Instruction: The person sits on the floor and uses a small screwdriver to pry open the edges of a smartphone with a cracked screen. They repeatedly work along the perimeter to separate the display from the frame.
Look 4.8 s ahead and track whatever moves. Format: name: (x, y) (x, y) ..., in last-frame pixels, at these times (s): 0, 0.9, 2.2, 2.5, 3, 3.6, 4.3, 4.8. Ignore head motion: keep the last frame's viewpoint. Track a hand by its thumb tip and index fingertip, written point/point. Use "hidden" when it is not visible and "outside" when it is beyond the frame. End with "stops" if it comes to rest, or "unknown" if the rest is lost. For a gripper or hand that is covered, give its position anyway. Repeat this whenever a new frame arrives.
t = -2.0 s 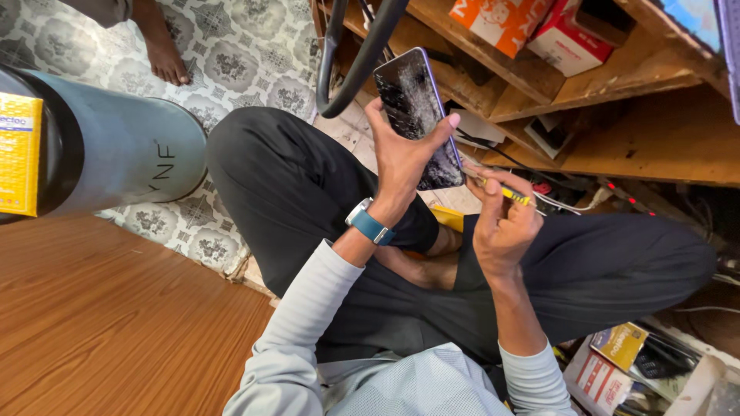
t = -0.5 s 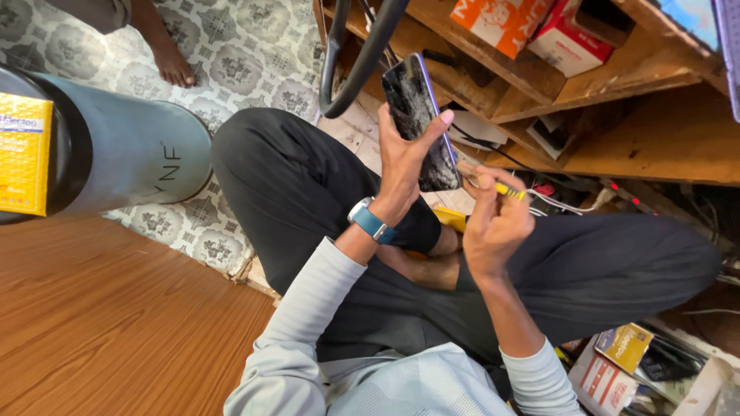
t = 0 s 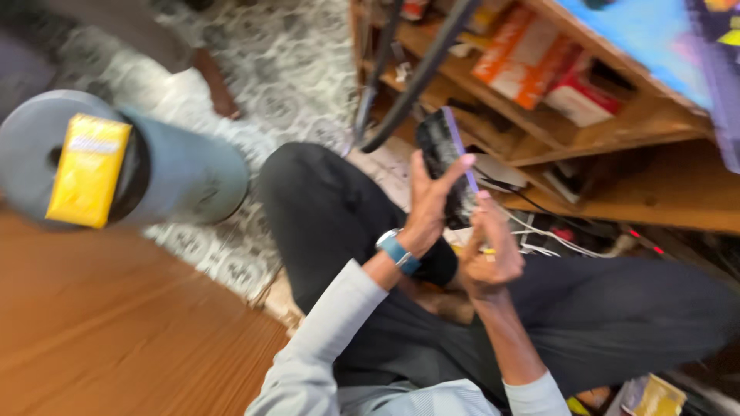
purple smartphone with cracked screen: (447, 165) (468, 184) (506, 184) (504, 182) (486, 185) (463, 181) (458, 186) (451, 178)
small yellow and black screwdriver: (483, 245) outside hidden outside (457, 86) (521, 237) (481, 243) (471, 229)
left hand: (470, 162)/(448, 152) (477, 166)/(471, 154) (512, 164)/(488, 160) (507, 163)/(498, 156) (495, 172)/(485, 151) (477, 176)/(467, 155) (474, 175)/(465, 164) (466, 170)/(457, 167)
right hand: (480, 212)/(483, 207) outside unknown

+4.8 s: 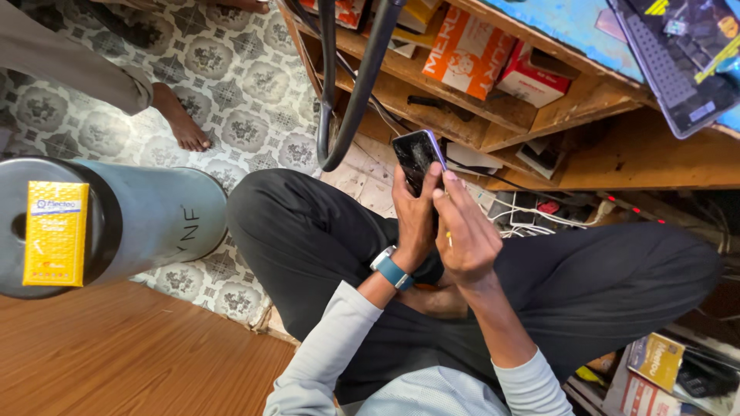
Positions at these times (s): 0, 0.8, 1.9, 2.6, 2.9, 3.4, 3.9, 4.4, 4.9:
purple smartphone with cracked screen: (423, 176) (442, 187) (436, 199) (416, 186) (418, 188) (463, 205) (476, 216) (468, 234) (474, 249)
small yellow and black screwdriver: (447, 231) (490, 209) (492, 209) (435, 217) (442, 205) (547, 216) (518, 214) (518, 242) (557, 274)
left hand: (436, 166)/(428, 163) (469, 187)/(435, 162) (432, 166)/(430, 162) (411, 155)/(416, 173) (418, 158)/(422, 172) (481, 220)/(445, 170) (490, 253)/(473, 180) (477, 268)/(475, 194) (489, 277)/(494, 225)
right hand: (444, 197)/(446, 189) (476, 185)/(485, 178) (476, 193)/(473, 180) (429, 185)/(433, 175) (436, 176)/(440, 169) (532, 203)/(530, 187) (497, 231)/(505, 215) (498, 250)/(506, 233) (543, 264)/(550, 256)

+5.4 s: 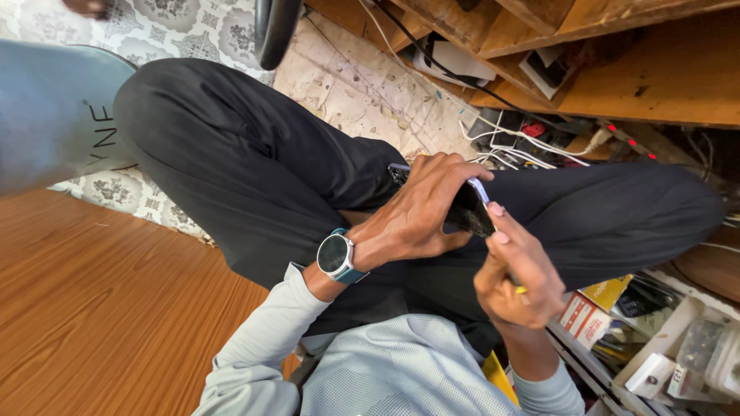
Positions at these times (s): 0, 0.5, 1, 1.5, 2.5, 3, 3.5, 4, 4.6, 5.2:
purple smartphone with cracked screen: (449, 201) (463, 220) (465, 210) (463, 210) (459, 214) (466, 213) (504, 134) (432, 122) (452, 110) (450, 157)
small yellow and black screwdriver: (511, 275) (544, 245) (552, 262) (525, 278) (529, 286) (660, 263) (599, 230) (548, 226) (509, 232) (525, 188)
left hand: (465, 236)/(488, 175) (477, 261)/(502, 172) (475, 242)/(505, 180) (481, 244)/(498, 194) (482, 244)/(497, 172) (494, 230)/(522, 173) (498, 157)/(491, 114) (450, 128)/(435, 111) (486, 150)/(430, 90) (450, 169)/(415, 119)
right hand: (495, 234)/(505, 234) (533, 215)/(541, 212) (537, 248)/(549, 238) (512, 240)/(522, 238) (517, 238)/(522, 241) (614, 244)/(616, 246) (535, 197)/(565, 228) (525, 202)/(523, 205) (487, 217)/(508, 218) (494, 181)/(511, 171)

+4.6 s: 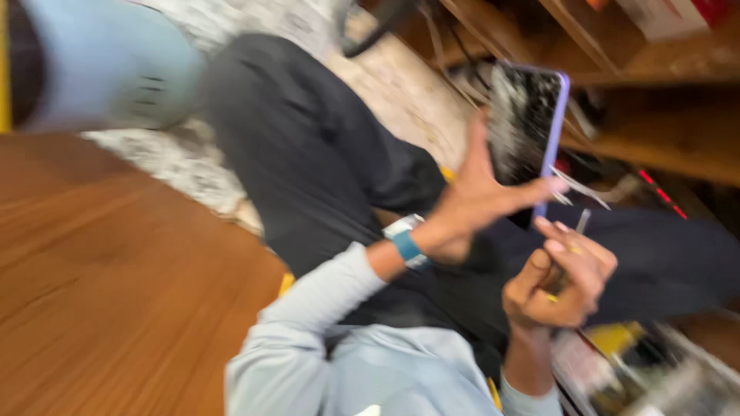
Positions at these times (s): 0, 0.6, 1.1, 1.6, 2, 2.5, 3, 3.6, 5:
purple smartphone with cracked screen: (524, 141) (512, 184) (514, 264) (517, 247) (514, 248) (507, 244) (506, 252) stops
small yellow and black screwdriver: (563, 266) (569, 229) (604, 291) (595, 290) (592, 298) (563, 302) (583, 313) (572, 320) (549, 315)
left hand: (552, 185)/(503, 118) (528, 194)/(505, 141) (536, 246)/(547, 240) (534, 238)/(538, 238) (537, 238)/(540, 237) (529, 229)/(532, 233) (527, 245)/(527, 243) (507, 254)/(509, 256) (526, 239)/(535, 236)
right hand: (543, 247)/(565, 252) (540, 216)/(558, 210) (564, 280)/(598, 260) (584, 275)/(598, 276) (583, 282)/(598, 284) (562, 271)/(574, 274) (567, 285)/(582, 288) (553, 293)/(572, 296) (552, 275)/(562, 281)

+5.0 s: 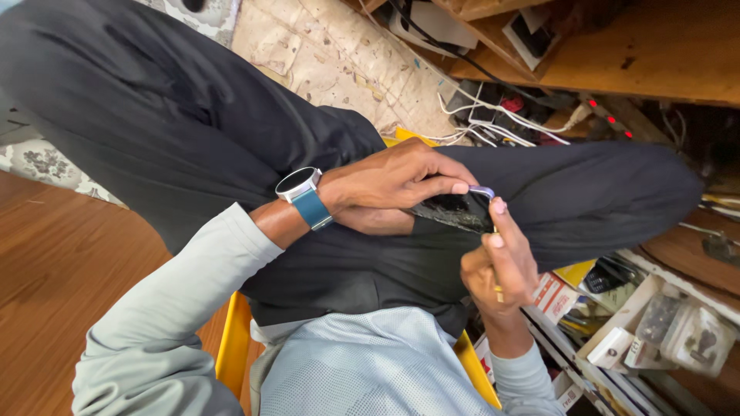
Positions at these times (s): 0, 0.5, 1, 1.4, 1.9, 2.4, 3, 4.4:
purple smartphone with cracked screen: (445, 207) (442, 211) (443, 193) (467, 98) (393, 50) (378, 46) (369, 49) (410, 81)
small yellow and black screwdriver: (496, 272) (541, 242) (552, 261) (532, 244) (499, 197) (479, 188) (429, 192) (452, 214)
left hand: (464, 192)/(477, 187) (459, 206)/(467, 203) (454, 219)/(465, 205) (480, 131)/(410, 3) (414, 77)/(392, 23) (409, 73)/(377, 17) (394, 55)/(367, 19) (425, 123)/(415, 27)
right hand: (498, 227)/(506, 233) (519, 219)/(529, 222) (486, 240)/(539, 255) (472, 189)/(510, 222) (492, 185)/(499, 167) (475, 170)/(480, 158) (414, 153)/(428, 145) (405, 191)/(429, 161)

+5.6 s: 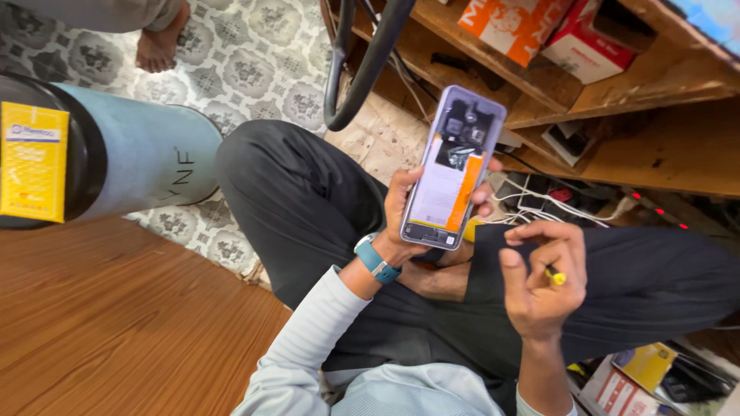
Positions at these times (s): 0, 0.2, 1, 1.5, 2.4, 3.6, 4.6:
purple smartphone with cracked screen: (452, 168) (460, 167) (480, 179) (489, 189) (482, 199) (505, 251) (425, 213)
small yellow and black screwdriver: (549, 270) (529, 271) (521, 246) (527, 250) (537, 224) (651, 237) hidden
left hand: (416, 166)/(480, 162) (413, 158)/(495, 152) (499, 228)/(468, 121) (500, 238)/(484, 130) (497, 239)/(481, 153) (505, 294)/(520, 195) (440, 266)/(402, 147)
right hand: (511, 243)/(533, 269) (477, 251)/(507, 271) (481, 254)/(498, 240) (483, 258)/(513, 260) (536, 219)/(536, 209) (669, 238)/(640, 226) (447, 282)/(441, 220)

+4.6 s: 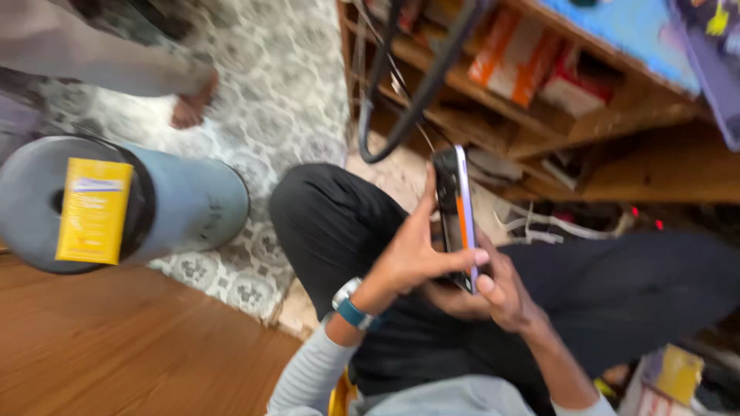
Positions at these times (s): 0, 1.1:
purple smartphone with cracked screen: (456, 220) (472, 181)
left hand: (479, 261)/(431, 164) (456, 171)/(488, 167)
right hand: (483, 282)/(468, 229) (486, 240)/(495, 225)

